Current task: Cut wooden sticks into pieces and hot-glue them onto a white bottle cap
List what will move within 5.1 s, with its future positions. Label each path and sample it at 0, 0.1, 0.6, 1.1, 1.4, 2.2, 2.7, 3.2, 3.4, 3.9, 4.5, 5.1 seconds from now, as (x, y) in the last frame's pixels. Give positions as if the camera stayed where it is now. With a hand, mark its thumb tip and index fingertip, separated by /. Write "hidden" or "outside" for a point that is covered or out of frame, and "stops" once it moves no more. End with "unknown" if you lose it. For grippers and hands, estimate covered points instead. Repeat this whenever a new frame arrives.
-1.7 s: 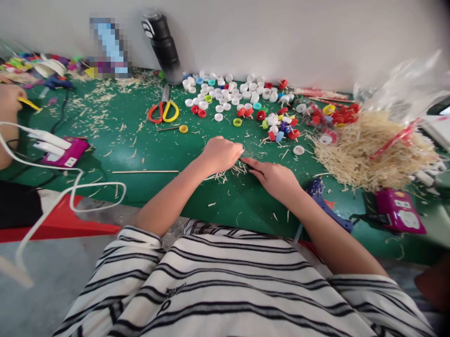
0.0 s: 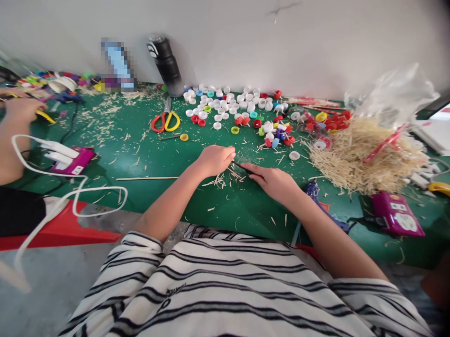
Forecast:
red utility knife: (250, 172) (251, 173) (247, 172) (251, 175) (247, 173) (248, 175) (255, 177) (255, 177) (257, 178) (256, 179) (254, 179) (254, 174)

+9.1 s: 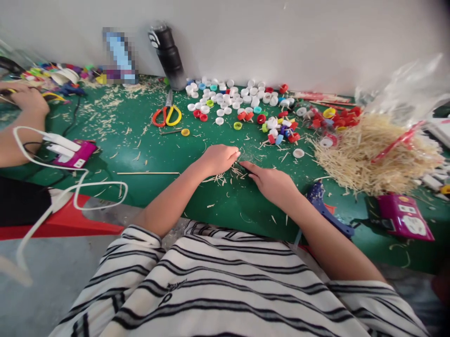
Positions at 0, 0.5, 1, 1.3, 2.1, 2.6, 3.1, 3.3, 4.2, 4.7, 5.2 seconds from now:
red utility knife: (250, 172) (256, 174) (257, 175) (259, 169) (261, 166) (261, 167) (258, 170) (255, 173) (255, 180) (255, 180) (256, 174)
left hand: (238, 154)/(231, 163) (237, 154)/(228, 163) (231, 157)/(227, 162) (233, 158)/(231, 162) (236, 153)/(232, 159) (236, 154)/(235, 157) (236, 151)/(235, 156) (235, 151)/(233, 157) (236, 148)/(232, 151) stops
right hand: (252, 174)/(243, 162) (257, 176)/(246, 165) (260, 176)/(248, 165) (262, 172)/(251, 160) (264, 170)/(254, 156) (263, 170)/(253, 157) (263, 172)/(248, 160) (260, 175)/(245, 163) (261, 181)/(242, 174) (261, 181)/(242, 174) (259, 180)/(253, 159)

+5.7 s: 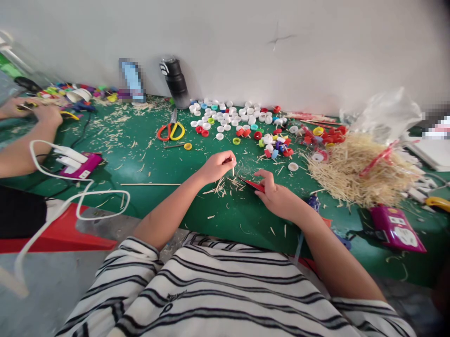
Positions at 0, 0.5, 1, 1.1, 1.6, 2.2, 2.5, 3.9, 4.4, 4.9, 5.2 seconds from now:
right hand: (259, 191)/(257, 177) (258, 191)/(255, 165) (258, 191)/(255, 166) (258, 191)/(255, 164) (259, 191)/(256, 166) (254, 190)/(247, 176) (252, 184)/(242, 174) stops

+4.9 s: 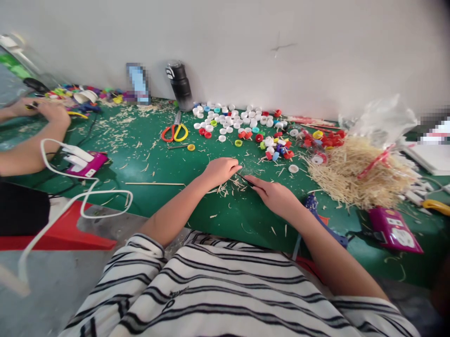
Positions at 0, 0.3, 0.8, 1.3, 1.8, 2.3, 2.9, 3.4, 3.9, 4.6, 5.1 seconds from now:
right hand: (256, 187)/(246, 177) (254, 186)/(245, 175) (257, 189)/(248, 179) (258, 188)/(248, 178) (258, 188)/(249, 177) (257, 189)/(256, 175) (258, 189)/(249, 176) (256, 188)/(245, 177) (258, 190)/(247, 179) stops

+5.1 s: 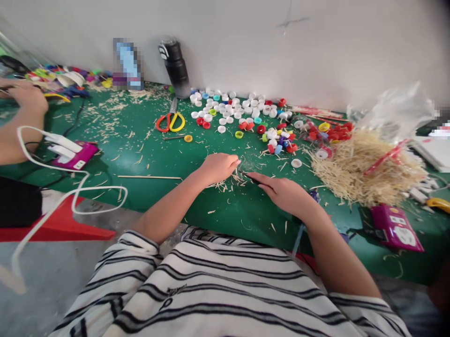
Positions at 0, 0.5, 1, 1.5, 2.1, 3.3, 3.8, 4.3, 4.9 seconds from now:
short wooden stick: (236, 168) (236, 168) (237, 168) (237, 169) (237, 168) (237, 167) (236, 164) (231, 143) (171, 166)
red utility knife: (259, 183) (260, 182) (256, 182) (263, 184) (256, 181) (258, 181) (266, 183) (269, 173) (195, 224)
left hand: (239, 161)/(230, 170) (239, 161)/(229, 170) (240, 162)/(229, 168) (239, 162)/(228, 169) (240, 162)/(232, 169) (239, 163)/(232, 169) (237, 160)/(230, 167) (226, 140)/(224, 149) (164, 165)/(167, 172)
right hand: (262, 185)/(249, 173) (262, 183)/(248, 172) (257, 182)/(245, 172) (265, 185)/(250, 175) (257, 182)/(245, 171) (262, 183)/(248, 172) (269, 185)/(255, 175) (275, 178)/(261, 166) (204, 234)/(183, 225)

